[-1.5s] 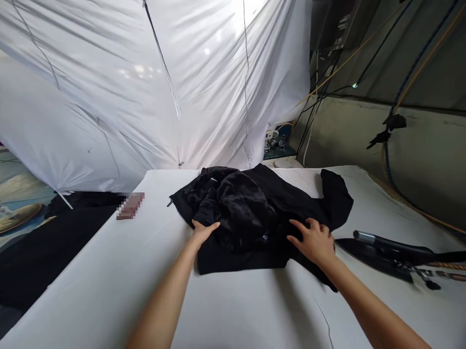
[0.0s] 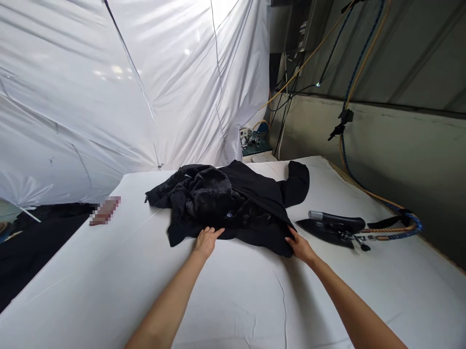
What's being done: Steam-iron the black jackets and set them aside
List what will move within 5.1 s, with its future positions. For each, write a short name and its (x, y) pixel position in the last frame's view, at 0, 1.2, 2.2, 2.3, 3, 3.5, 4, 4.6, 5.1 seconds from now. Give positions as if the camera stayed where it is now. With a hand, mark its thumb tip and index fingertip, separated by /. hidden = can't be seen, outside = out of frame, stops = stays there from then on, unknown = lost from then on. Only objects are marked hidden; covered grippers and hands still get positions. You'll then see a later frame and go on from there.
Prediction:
black steam iron with hoses: (333, 230) (333, 230) (337, 236) (345, 242) (290, 241) (293, 244) (279, 243) (259, 240) (244, 235)
left hand: (212, 235)/(225, 228) (284, 254)/(276, 226) (289, 255)/(281, 230) (287, 253)/(280, 229) (222, 238)/(225, 236) (212, 237)/(214, 229) (212, 237)/(212, 228) (212, 238)/(210, 229) (211, 238)/(208, 229)
right hand: (287, 235)/(287, 224) (300, 238)/(296, 232) (319, 223)/(327, 223) (325, 221)/(336, 226) (272, 232)/(280, 230) (274, 236)/(283, 233) (261, 235)/(269, 232) (242, 232)/(250, 230) (225, 228)/(235, 224)

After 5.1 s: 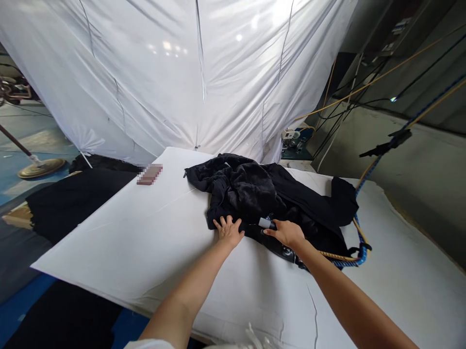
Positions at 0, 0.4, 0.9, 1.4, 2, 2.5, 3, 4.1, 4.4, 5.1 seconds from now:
black fleece-lined jacket: (268, 204) (264, 200) (263, 198) (260, 198) (262, 195) (263, 198) (263, 198) (261, 200) (259, 198) (256, 201)
black steam iron with hoses: (280, 240) (277, 239) (273, 237) (253, 227) (245, 222) (228, 216) (226, 216) (242, 228) (231, 221) (274, 244)
left hand: (243, 232)/(241, 223) (209, 213)/(210, 208) (213, 203)/(223, 193) (212, 201)/(219, 189) (212, 198)/(213, 196) (192, 198)/(197, 193) (183, 199)/(188, 193) (208, 201)/(208, 202) (205, 200)/(205, 200) (224, 209)/(231, 212)
right hand: (265, 228)/(273, 227) (263, 225)/(270, 224) (260, 224)/(269, 225) (241, 214)/(251, 215) (234, 212)/(242, 210) (217, 205)/(225, 204) (215, 203)/(225, 204) (231, 214)/(241, 214) (220, 207)/(230, 210) (260, 226)/(270, 228)

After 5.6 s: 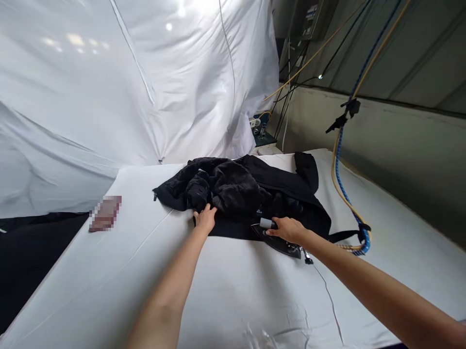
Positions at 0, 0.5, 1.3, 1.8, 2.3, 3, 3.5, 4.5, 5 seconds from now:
black fleece-lined jacket: (244, 197) (246, 198) (246, 200) (240, 200) (240, 201) (246, 202) (253, 202) (228, 208) (249, 203)
black steam iron with hoses: (284, 240) (296, 239) (314, 246) (339, 252) (339, 253) (342, 252) (369, 237) (360, 223) (360, 223)
left hand: (210, 216)/(218, 211) (213, 221)/(216, 215) (242, 218)/(249, 215) (271, 214)/(266, 209) (261, 211)/(261, 212) (263, 211)/(263, 213) (252, 212)/(253, 215) (216, 219)/(206, 200) (213, 208)/(202, 194)
right hand: (267, 230)/(272, 223) (280, 228)/(285, 222) (300, 235)/(304, 229) (325, 230)/(332, 231) (327, 241)/(330, 237) (330, 236)/(335, 236) (357, 213)/(365, 215) unknown

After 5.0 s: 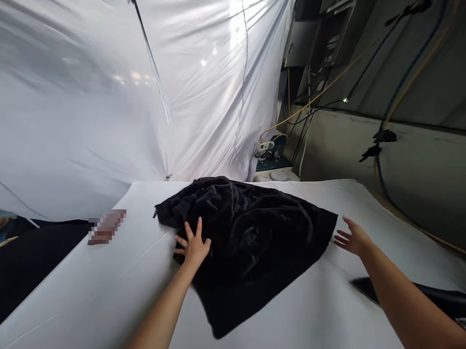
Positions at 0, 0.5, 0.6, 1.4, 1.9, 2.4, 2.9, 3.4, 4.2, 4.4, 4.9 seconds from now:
black fleece-lined jacket: (244, 242) (239, 230) (236, 225) (240, 225) (242, 240) (242, 257) (242, 247) (243, 248) (248, 251) (250, 252) (254, 257)
black steam iron with hoses: (419, 302) (419, 302) (419, 302) (419, 302) (419, 302) (419, 302) (419, 302) (419, 302) (419, 302) (408, 297) (383, 323)
left hand: (206, 239)/(198, 220) (200, 234)/(211, 217) (194, 218)/(206, 209) (236, 285)/(234, 259) (212, 281)/(227, 274) (266, 310)/(263, 278) (281, 299)/(279, 272) (324, 310)/(322, 288) (335, 312)/(339, 289) (332, 312)/(333, 290) (263, 307)/(250, 278)
right hand: (341, 216)/(345, 220) (283, 211)/(296, 204) (282, 220)/(293, 214) (329, 211)/(327, 208) (343, 256)/(340, 250) (294, 284)/(289, 266) (326, 276)/(319, 261) (352, 293)/(357, 289) (398, 294)/(398, 278) (393, 286)/(395, 278) (373, 324)/(374, 310)

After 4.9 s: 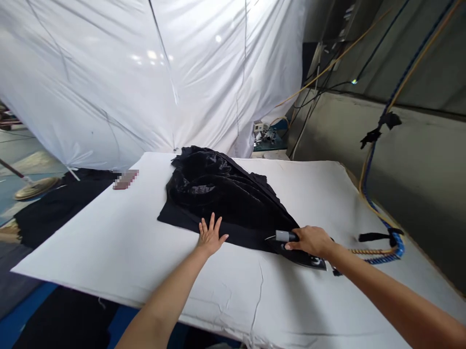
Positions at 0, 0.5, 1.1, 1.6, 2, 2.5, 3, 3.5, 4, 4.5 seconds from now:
black fleece-lined jacket: (226, 206) (224, 205) (222, 203) (219, 200) (207, 195) (192, 188) (199, 188) (193, 189) stops
black steam iron with hoses: (304, 250) (303, 243) (298, 245) (267, 239) (235, 234) (210, 228) (194, 220) (175, 215) (168, 210) (157, 211)
left hand: (225, 235)/(220, 218) (206, 232)/(206, 224) (215, 228)/(212, 218) (206, 223)/(207, 216) (164, 210)/(170, 208) (164, 212)/(172, 208) (175, 210)/(183, 199) (163, 200)/(168, 197) (147, 197)/(153, 189) (120, 202)/(126, 196)
right hand: (288, 241)/(298, 240) (286, 228)/(295, 233) (281, 233)/(290, 234) (254, 231)/(262, 228) (224, 228)/(234, 223) (202, 220)/(214, 219) (186, 215)/(197, 212) (167, 210)/(180, 208) (162, 197)/(174, 198) (145, 205)/(161, 203)

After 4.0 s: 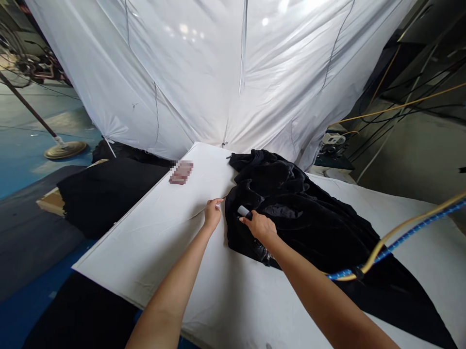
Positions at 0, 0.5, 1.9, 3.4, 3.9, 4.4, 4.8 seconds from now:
black fleece-lined jacket: (313, 228) (313, 228) (313, 228) (324, 247) (330, 247) (341, 255) (331, 249)
black steam iron with hoses: (255, 238) (243, 236) (268, 250) (453, 345) outside outside (452, 339)
left hand: (216, 208)/(223, 200) (198, 215)/(205, 208) (226, 227)/(232, 221) (277, 254)/(275, 245) (288, 267)/(290, 263) (312, 264)/(316, 256) (308, 252)/(310, 251)
right hand: (242, 217)/(250, 218) (225, 224)/(235, 221) (253, 235)/(261, 232) (420, 320)/(419, 313) (451, 325)/(453, 325) (449, 340)/(442, 328) (425, 313)/(415, 299)

